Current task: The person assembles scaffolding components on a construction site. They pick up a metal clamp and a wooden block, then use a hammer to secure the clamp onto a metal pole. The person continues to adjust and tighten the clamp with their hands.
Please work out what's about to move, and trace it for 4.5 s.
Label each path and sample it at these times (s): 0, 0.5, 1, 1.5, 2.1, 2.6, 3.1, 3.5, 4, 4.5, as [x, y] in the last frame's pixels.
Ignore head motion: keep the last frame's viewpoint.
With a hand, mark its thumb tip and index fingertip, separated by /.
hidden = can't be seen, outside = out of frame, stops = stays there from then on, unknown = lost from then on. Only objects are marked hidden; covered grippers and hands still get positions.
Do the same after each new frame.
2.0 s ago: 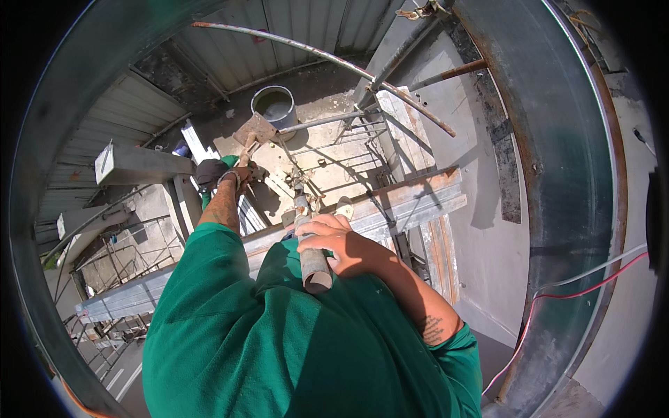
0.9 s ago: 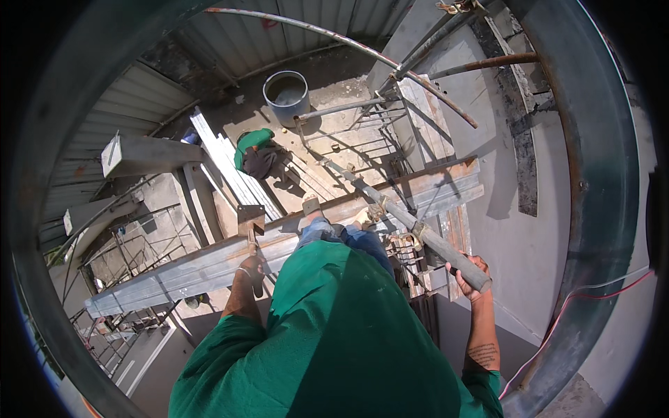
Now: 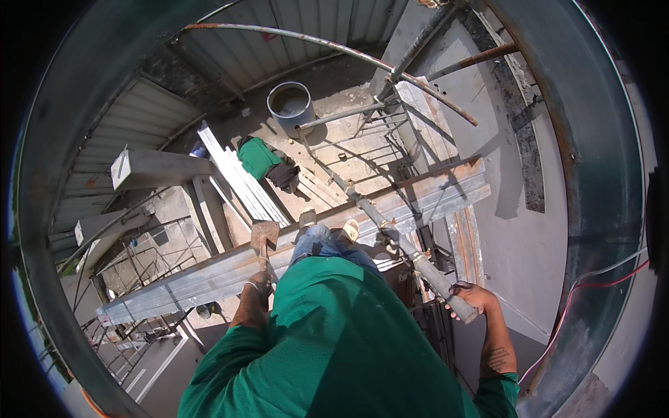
rusty U-head screw jack: [263, 254] [255, 260] [252, 255] [253, 257] [265, 273] [273, 284] [269, 282] [265, 272] [252, 238] [277, 205]
claw hammer: hidden hidden hidden hidden [412, 221] [408, 214] [405, 207] [403, 178] [333, 174] [334, 215]
grey scaffold pipe with clamps: [399, 242] [377, 237] [377, 240] [359, 220] stops
left hand: [272, 273]/[270, 275] [265, 281]/[264, 282] [260, 276]/[253, 277] [254, 288]/[249, 291] [263, 316]/[263, 323] [267, 315]/[266, 322] [266, 300]/[264, 305] [274, 263]/[271, 268] [259, 262]/[257, 268] [280, 247]/[274, 257]
right hand: [451, 292]/[449, 295] [420, 310]/[433, 309] [416, 309]/[436, 303] [412, 221]/[420, 226] [376, 209]/[380, 209] [398, 182]/[400, 187] [398, 208]/[400, 209] [405, 183]/[406, 185] [326, 183]/[328, 189] [339, 230]/[347, 233]

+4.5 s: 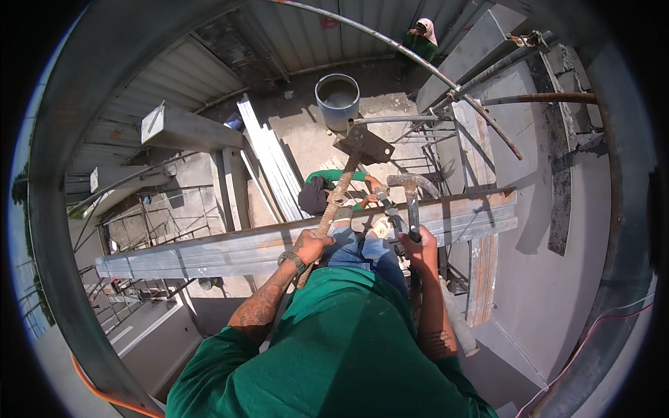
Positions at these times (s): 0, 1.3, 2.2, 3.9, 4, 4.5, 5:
rusty U-head screw jack: [338, 195] [195, 251] [190, 267] [184, 267] [183, 267] [188, 264] [192, 255]
claw hammer: [414, 222] [155, 267] [133, 261] [128, 305] [132, 303] [133, 301] [155, 277]
left hand: [332, 240]/[323, 248] [222, 270]/[223, 275] [194, 265]/[197, 271] [211, 284]/[208, 284] [211, 284]/[209, 284] [209, 275]/[213, 280] [214, 267]/[217, 271]
right hand: [399, 235]/[406, 239] [203, 247]/[219, 244] [158, 248]/[171, 235] [173, 271]/[180, 256] [176, 268]/[181, 254] [175, 272]/[181, 258] [200, 257]/[214, 251]

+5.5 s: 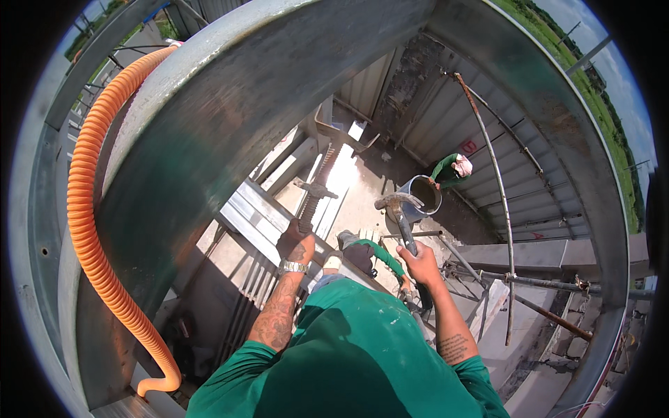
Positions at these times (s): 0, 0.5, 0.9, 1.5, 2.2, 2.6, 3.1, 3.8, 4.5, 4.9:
rusty U-head screw jack: [316, 189] [336, 205] [329, 218] [309, 221] [297, 215] [285, 220] [274, 231] [275, 249] [318, 262] [356, 281]
claw hammer: [407, 232] [370, 229] [400, 228] [382, 224] [380, 217] [362, 203] [314, 218] [386, 230] [390, 354] [375, 339]
left hand: [308, 227]/[302, 228] [328, 241]/[317, 238] [335, 261]/[327, 262] [316, 282]/[310, 279] [293, 274]/[293, 273] [283, 273]/[282, 272] [270, 272]/[269, 275] [271, 265]/[266, 273] [313, 259]/[311, 267] [345, 293]/[340, 299]
right hand: [398, 251]/[404, 256] [371, 249]/[379, 244] [392, 247]/[399, 250] [367, 246]/[373, 240] [363, 232]/[365, 228] [341, 224]/[348, 228] [321, 239]/[326, 234] [377, 252]/[382, 253] [381, 357]/[380, 360] [369, 342]/[368, 344]

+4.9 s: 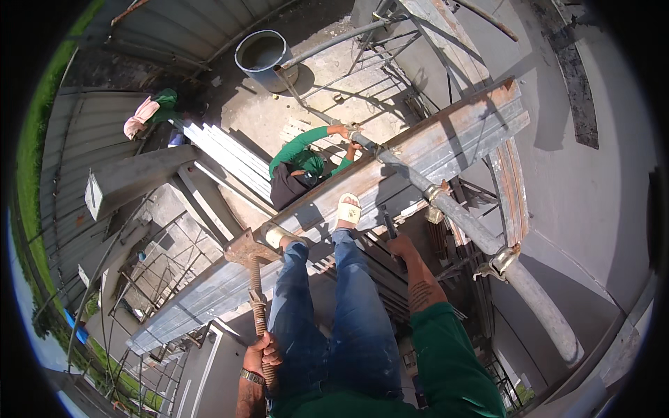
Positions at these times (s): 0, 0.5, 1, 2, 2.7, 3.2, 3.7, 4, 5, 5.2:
rusty U-head screw jack: [257, 298] [293, 275] [293, 280] [293, 367] outside outside hidden hidden hidden hidden
claw hammer: [392, 230] [382, 195] [371, 201] hidden hidden hidden hidden hidden hidden hidden
left hand: [261, 330]/[266, 341] [283, 303]/[288, 313] [286, 313]/[285, 320] [253, 405]/[239, 389] outside/[242, 403] outside outside outside outside outside
right hand: [389, 244]/[393, 242] [375, 209]/[385, 207] [362, 215]/[368, 213] [427, 267]/[407, 250] outside/[454, 378] unknown

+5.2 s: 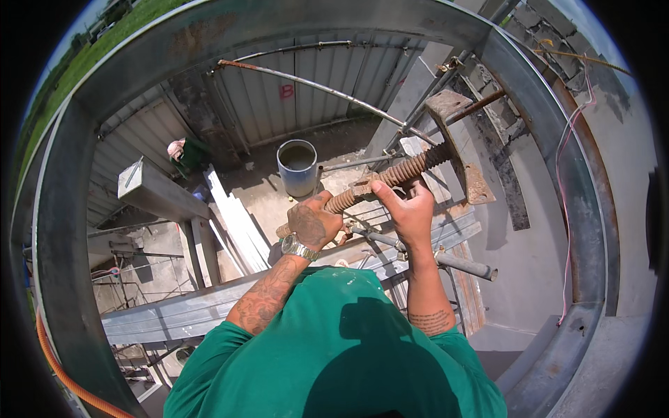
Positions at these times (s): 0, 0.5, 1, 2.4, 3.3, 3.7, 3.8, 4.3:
rusty U-head screw jack: [374, 184] [378, 201] [328, 217] [254, 323] [244, 252] [238, 249] [236, 245] [231, 252]
claw hammer: hidden hidden [362, 257] [363, 262] [262, 235] [256, 228] [249, 230] [236, 227]
left hand: [335, 214]/[332, 203] [336, 229]/[336, 213] [301, 247]/[295, 243] [249, 334]/[243, 337] [241, 269]/[234, 273] [239, 265]/[234, 270] [237, 264]/[232, 269] [233, 269]/[227, 275]
right hand: [383, 182]/[392, 177] [386, 195]/[392, 195] [397, 227]/[395, 230] [366, 275]/[367, 279] [272, 253]/[281, 257] [264, 248]/[270, 251] [262, 246]/[269, 250] [251, 245]/[260, 253]

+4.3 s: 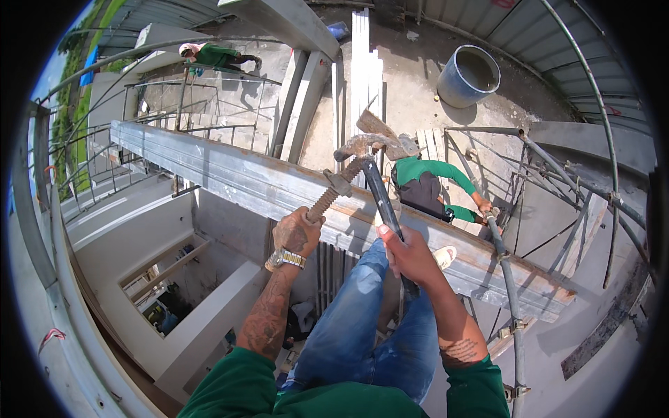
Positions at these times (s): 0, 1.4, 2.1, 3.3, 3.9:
rusty U-head screw jack: [339, 184] [314, 200] [301, 209] [335, 235] [405, 236]
claw hammer: [383, 199] [360, 202] [332, 216] [451, 282] [466, 267]
left hand: [325, 219]/[310, 221] [321, 242]/[313, 251] [314, 249]/[306, 256] [339, 270]/[334, 272] [398, 270]/[393, 274]
right hand: [384, 230]/[388, 250] [371, 233]/[386, 236] [347, 243]/[360, 248] [445, 299]/[447, 302] [456, 276]/[459, 282]

